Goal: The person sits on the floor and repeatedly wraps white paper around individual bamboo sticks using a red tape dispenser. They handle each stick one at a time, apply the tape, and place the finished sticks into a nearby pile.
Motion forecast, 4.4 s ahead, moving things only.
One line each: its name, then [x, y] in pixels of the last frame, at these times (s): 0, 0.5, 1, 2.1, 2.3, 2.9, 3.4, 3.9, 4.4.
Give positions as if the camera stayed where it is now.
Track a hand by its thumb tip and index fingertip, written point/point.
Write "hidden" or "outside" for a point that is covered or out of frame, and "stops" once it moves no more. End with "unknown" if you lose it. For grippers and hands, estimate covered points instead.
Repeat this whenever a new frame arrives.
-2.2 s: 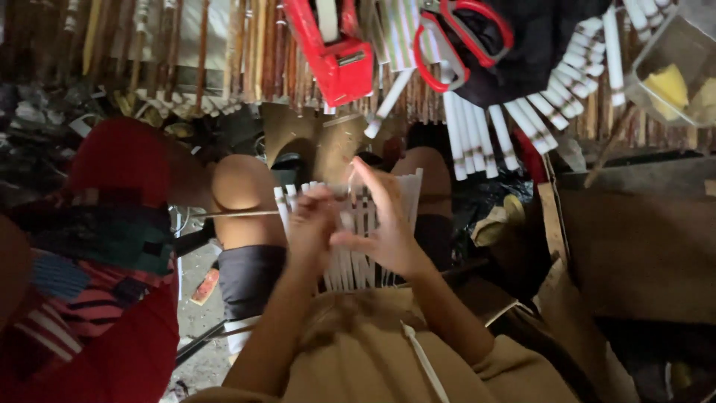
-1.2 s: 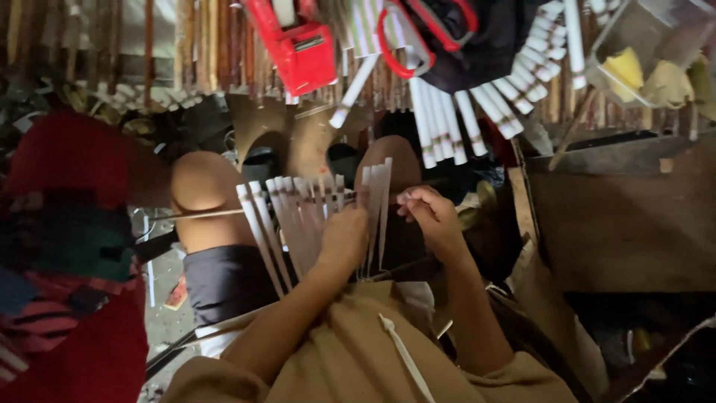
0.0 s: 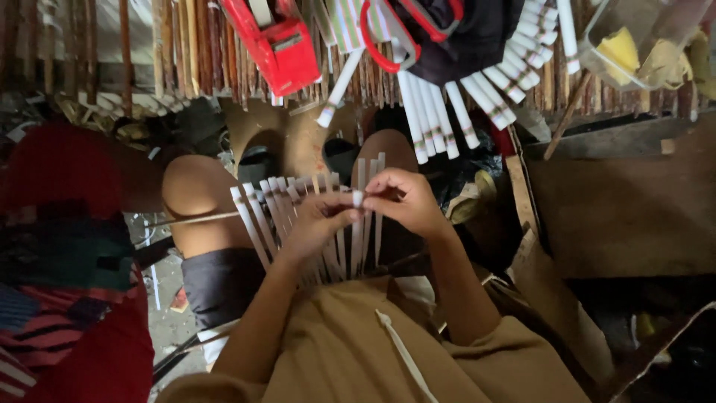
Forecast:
bamboo sticks with white paper strips: [313, 229] [298, 250] [298, 250] [298, 250] [298, 250] [301, 229] [312, 228] [304, 232] [301, 234]
small piece of tape: hidden hidden hidden [246, 216] [282, 201] [420, 186] [394, 179] [364, 204] [364, 212]
left hand: [368, 214]/[366, 199] [264, 325]/[294, 288] unknown
right hand: [361, 204]/[362, 190] [333, 102]/[326, 73] [273, 27]/[314, 66] [264, 215]/[268, 224] [279, 204]/[293, 209] [428, 190]/[423, 190] [390, 189]/[399, 178] [373, 203]/[377, 205] [366, 217]/[375, 206]

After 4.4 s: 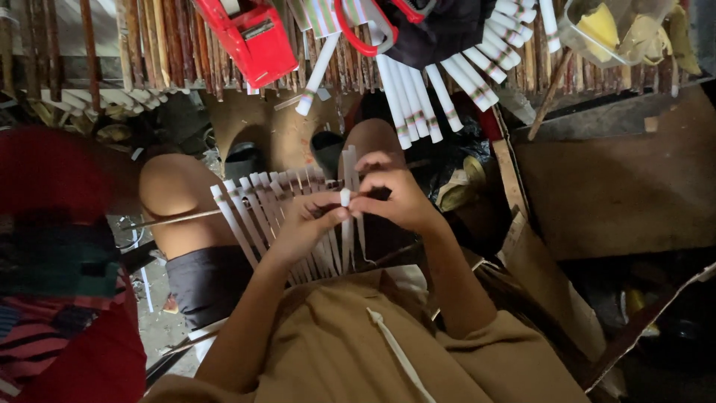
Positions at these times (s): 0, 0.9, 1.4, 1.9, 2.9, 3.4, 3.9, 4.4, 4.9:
bamboo sticks with white paper strips: [282, 224] [300, 246] [293, 221] [290, 223] [304, 233] [304, 233] [304, 233] [304, 233] [284, 225]
small piece of tape: hidden [289, 205] [396, 172] [374, 171] hidden hidden hidden hidden hidden
small piece of tape: hidden hidden hidden hidden hidden [233, 24] [246, 178] [320, 175] [407, 169]
left hand: [352, 209]/[355, 195] [262, 186]/[292, 176] [368, 205]/[361, 159] [375, 194]/[368, 184] [303, 179]/[301, 154] [255, 105]/[263, 77] [204, 143]/[220, 103] [285, 179]/[291, 152] [376, 193]/[364, 162]
right hand: [349, 204]/[357, 192] [298, 212]/[291, 164] [399, 170]/[396, 165] [370, 180]/[375, 171] [262, 126]/[269, 96] [233, 27]/[274, 61] [246, 181]/[259, 198] [323, 181]/[321, 175] [412, 170]/[414, 164]

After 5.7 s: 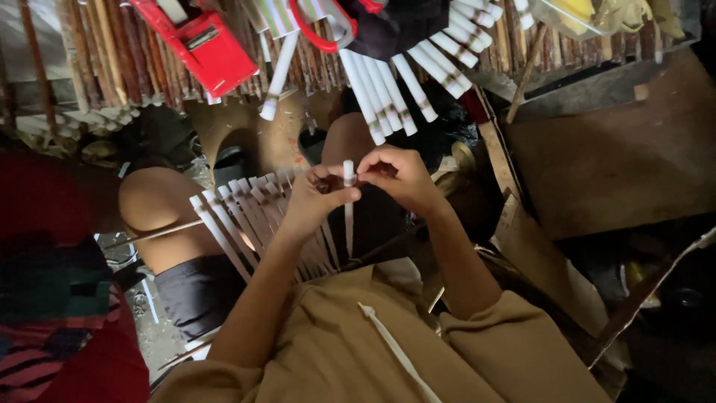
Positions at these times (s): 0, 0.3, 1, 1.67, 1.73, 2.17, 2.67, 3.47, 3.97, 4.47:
bamboo sticks with white paper strips: [263, 224] [264, 227] [270, 246] [185, 264] [140, 256] hidden hidden hidden hidden hidden
thin bamboo stick: [188, 225] [188, 225] [188, 225] [188, 225] [188, 225] [188, 225] [188, 225] [188, 225] [262, 192] [264, 190]
left hand: [369, 195]/[356, 170] [357, 193]/[361, 178] [167, 288]/[167, 285] [155, 279]/[102, 289] [30, 268]/[0, 290] unknown
right hand: [356, 178]/[359, 171] [352, 191]/[353, 166] [375, 270]/[383, 253] [173, 269]/[172, 231] [196, 262]/[194, 228] [349, 206]/[343, 199] [353, 205]/[348, 200] [352, 212]/[345, 207] [329, 179]/[331, 167] [319, 171]/[331, 169]

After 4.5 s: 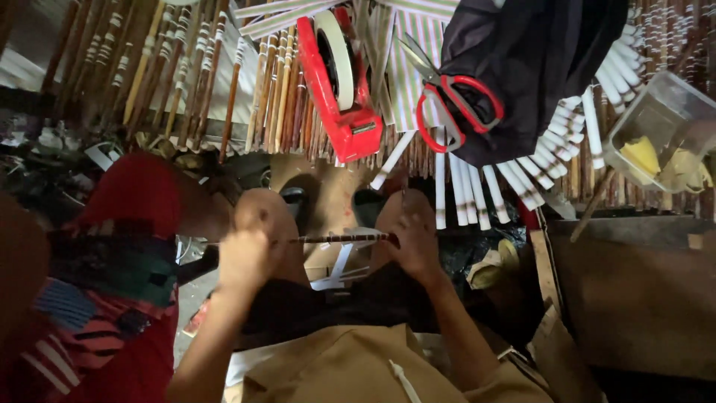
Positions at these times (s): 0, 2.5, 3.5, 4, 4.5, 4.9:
bamboo sticks with white paper strips: hidden [428, 328] [341, 239] [317, 232] [321, 251] [339, 257]
thin bamboo stick: [330, 238] [333, 262] [333, 262] [333, 262] hidden hidden
left hand: [281, 243]/[263, 247] [174, 360]/[168, 347] [203, 254]/[203, 253] [185, 269]/[183, 266] [225, 266]/[225, 256] [281, 258]/[277, 241]
right hand: [382, 235]/[391, 235] [600, 273]/[614, 249] [424, 213]/[422, 220] [370, 203]/[359, 197] [412, 253]/[406, 245] [389, 261]/[393, 241]

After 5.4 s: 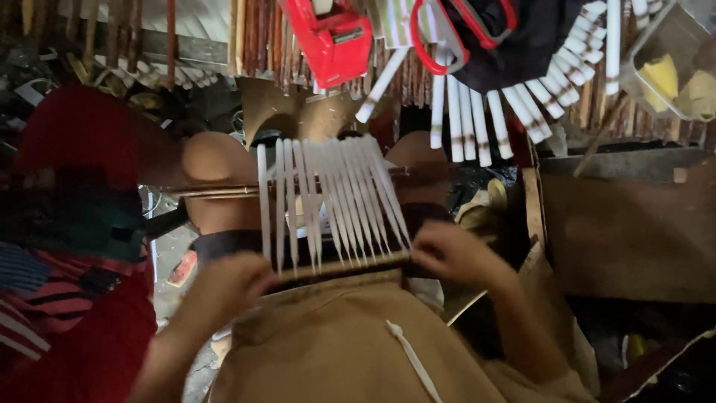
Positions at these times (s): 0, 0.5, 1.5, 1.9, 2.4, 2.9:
bamboo sticks with white paper strips: [330, 207] [318, 238] stops
red tape dispenser: [330, 39] [330, 39] [313, 12] [310, 16] [319, 21] [304, 37]
left hand: [272, 282]/[264, 283] [283, 150]/[289, 133] [333, 67]/[308, 34] [332, 67]/[309, 30] [306, 78]/[293, 48] [216, 173]/[241, 128]
right hand: [412, 257]/[417, 256] [395, 103]/[395, 83] [363, 35]/[380, 69] outside [343, 58]/outside [275, 209]/[286, 224]

